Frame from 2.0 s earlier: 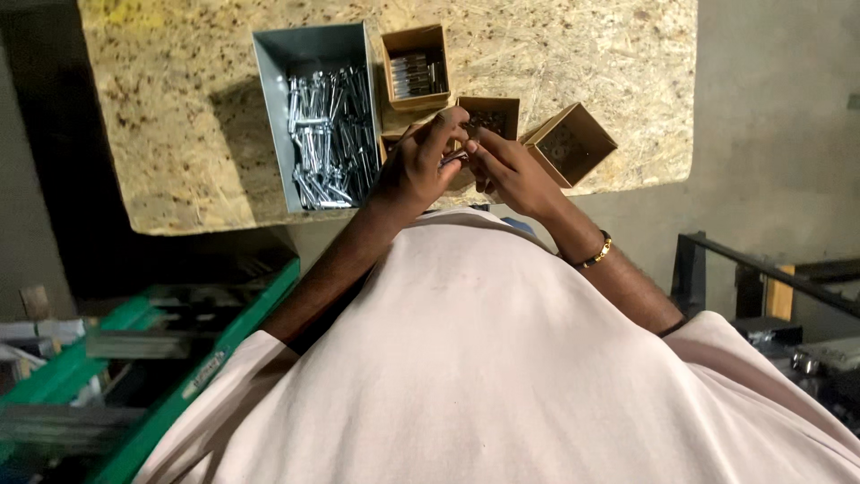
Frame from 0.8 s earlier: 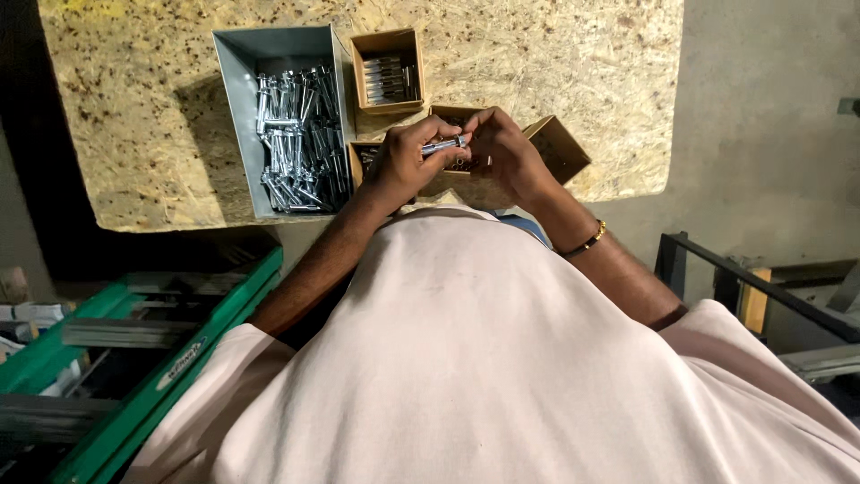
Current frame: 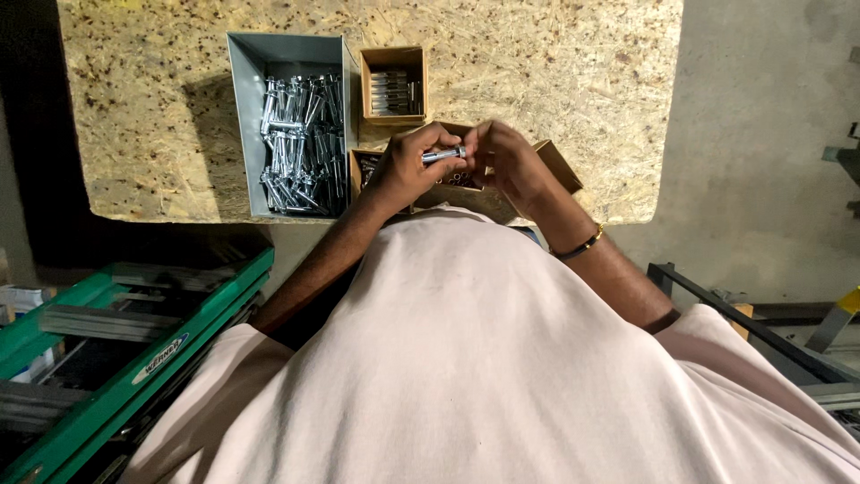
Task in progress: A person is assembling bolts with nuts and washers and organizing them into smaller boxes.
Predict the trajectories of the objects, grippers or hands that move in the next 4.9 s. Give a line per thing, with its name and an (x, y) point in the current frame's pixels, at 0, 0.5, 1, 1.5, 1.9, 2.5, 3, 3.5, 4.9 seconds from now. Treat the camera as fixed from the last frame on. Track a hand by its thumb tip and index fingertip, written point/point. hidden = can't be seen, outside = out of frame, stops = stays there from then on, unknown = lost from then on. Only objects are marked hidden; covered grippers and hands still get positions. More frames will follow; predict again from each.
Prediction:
silver anchor bolt: (443, 155) (448, 158) (449, 155) (450, 157) (449, 156) (449, 157) (451, 153) (441, 146) (353, 121)
left hand: (464, 158)/(462, 138) (468, 167)/(459, 146) (470, 165)/(465, 146) (470, 165)/(465, 145) (468, 164)/(462, 146) (468, 166)/(465, 146) (467, 163)/(466, 144) (461, 154)/(458, 136) (349, 139)/(351, 126)
right hand: (478, 147)/(467, 136) (472, 145)/(471, 147) (472, 158)/(473, 141) (474, 147)/(471, 148) (473, 150)/(469, 145) (468, 159)/(470, 151) (471, 152)/(474, 144) (482, 131)/(475, 142) (511, 130)/(512, 144)

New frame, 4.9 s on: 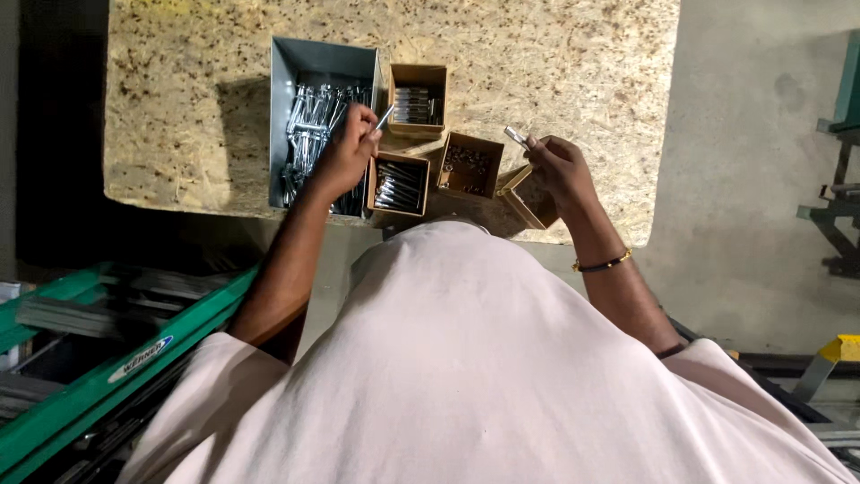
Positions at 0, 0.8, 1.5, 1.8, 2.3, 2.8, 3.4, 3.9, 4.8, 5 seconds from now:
silver anchor bolt: (383, 118) (387, 181) hidden hidden hidden hidden hidden hidden hidden hidden
silver metal sleeve: (516, 137) (485, 114) hidden hidden hidden hidden hidden hidden hidden hidden
silver anchor bolt: hidden hidden hidden hidden hidden (402, 126) (459, 164) (468, 158) (471, 148) (471, 150)
left hand: (377, 135)/(380, 123) (404, 184)/(398, 176) (351, 179)/(350, 168) (352, 192)/(352, 173) (355, 186)/(352, 183) (398, 154)/(393, 139) (472, 164)/(470, 147) (483, 163)/(485, 141) (489, 156)/(490, 135) (487, 156)/(489, 135)
right hand: (527, 139)/(526, 154) (482, 132)/(487, 133) (429, 80)/(436, 80) (422, 110)/(428, 110) (421, 102)/(423, 101) (428, 101)/(415, 116) (481, 132)/(481, 156) (489, 137)/(472, 142) (490, 143)/(490, 142) (496, 157)/(506, 124)

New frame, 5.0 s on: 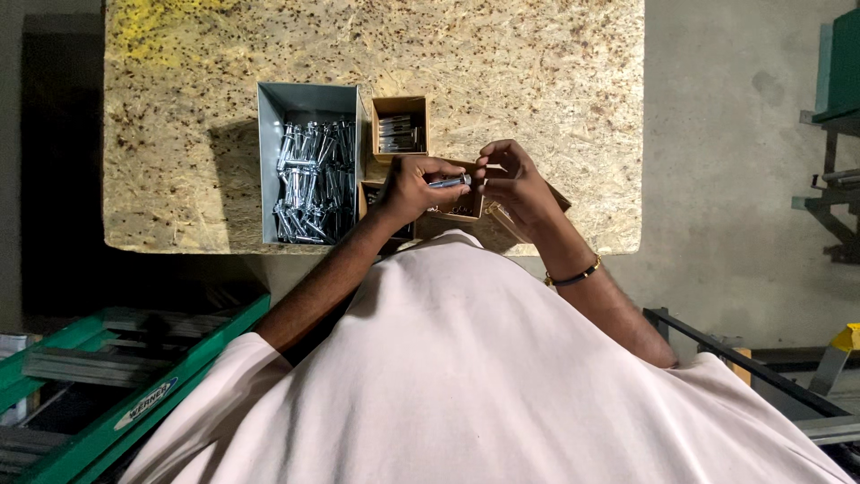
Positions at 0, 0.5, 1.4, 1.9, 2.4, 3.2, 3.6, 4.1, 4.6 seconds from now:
left hand: (465, 186)/(465, 166) (465, 183)/(464, 164) (462, 185)/(462, 166) (456, 189)/(457, 168) (454, 193)/(455, 175) (450, 190)/(451, 174) (452, 193)/(454, 176) (451, 193)/(451, 178) (466, 194)/(473, 169)
right hand: (474, 186)/(481, 155) (477, 172)/(470, 165) (467, 173)/(461, 174) (467, 180)/(459, 179) (456, 177)/(460, 183) (462, 193)/(461, 176) (460, 194)/(460, 180) (460, 196)/(458, 181) (479, 192)/(476, 180)

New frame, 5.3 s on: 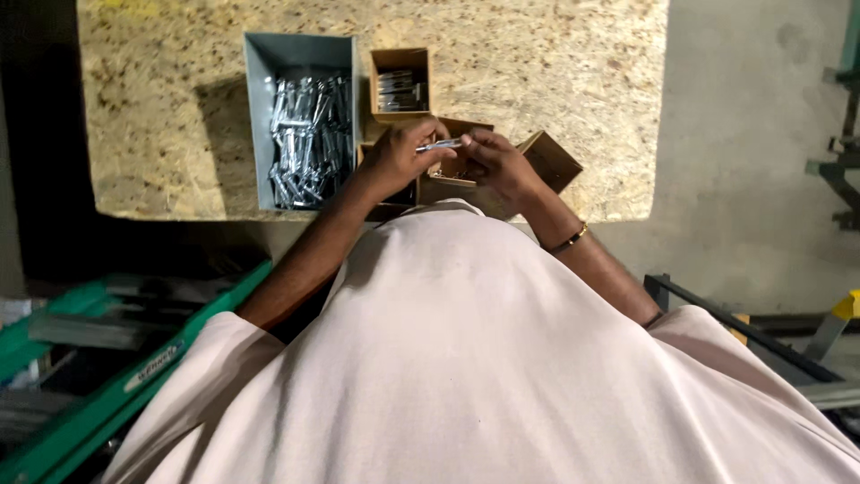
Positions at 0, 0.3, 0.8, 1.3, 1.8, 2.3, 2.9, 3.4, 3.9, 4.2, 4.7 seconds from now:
silver anchor bolt: (435, 145) (377, 172) hidden hidden hidden hidden hidden hidden hidden hidden hidden
silver metal sleeve: (458, 141) (463, 110) hidden hidden hidden hidden hidden hidden hidden hidden hidden
silver anchor bolt: hidden hidden hidden hidden hidden (408, 153) (453, 152) (456, 132) (467, 128) (454, 148) (457, 147)
left hand: (450, 150)/(449, 137) (387, 174)/(380, 170) (378, 182)/(374, 176) (319, 183)/(310, 171) (329, 175)/(326, 177) (429, 158)/(421, 131) (477, 158)/(473, 137) (477, 131)/(475, 110) (444, 115)/(449, 102) (439, 144)/(449, 144) (450, 136)/(450, 146)
right hand: (464, 134)/(465, 147) (475, 109)/(475, 116) (398, 79)/(386, 68) (418, 91)/(411, 94) (440, 131)/(419, 117) (445, 140)/(445, 154) (477, 142)/(479, 163) (485, 110)/(437, 123) (475, 100)/(466, 131) (450, 142)/(449, 147) (447, 150)/(440, 140)

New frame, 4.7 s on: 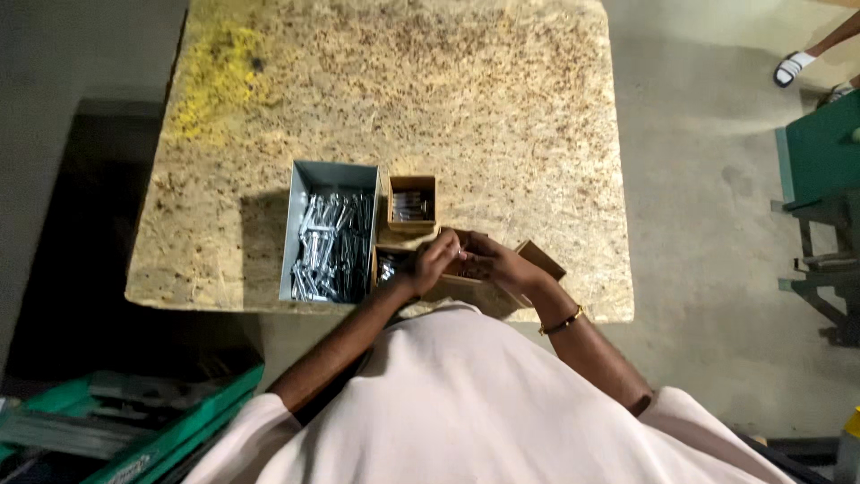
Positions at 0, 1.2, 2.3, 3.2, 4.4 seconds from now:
left hand: (458, 245)/(458, 253) (468, 242)/(469, 245) (475, 244)/(470, 255) (470, 253)/(459, 248) (384, 270)/(384, 263)
right hand: (456, 255)/(450, 248) (474, 255)/(476, 254) (468, 257)/(472, 258) (525, 252)/(530, 264) (415, 200)/(419, 205)

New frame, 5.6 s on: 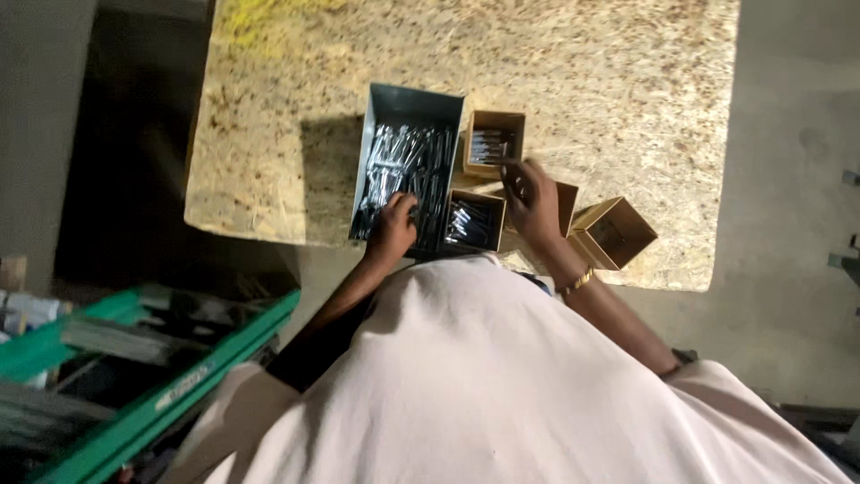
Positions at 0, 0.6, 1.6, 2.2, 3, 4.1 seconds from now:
silver anchor bolt: hidden (532, 200) (596, 241) (574, 218) hidden hidden
left hand: (410, 218)/(414, 199) (522, 207)/(537, 170) (587, 243)/(587, 229) (570, 209)/(563, 215) (528, 183)/(529, 194) (566, 187)/(558, 210)
right hand: (500, 172)/(502, 177) (544, 190)/(525, 194) (615, 252)/(596, 234) (577, 222)/(559, 215) (526, 198)/(514, 196) (561, 213)/(546, 210)

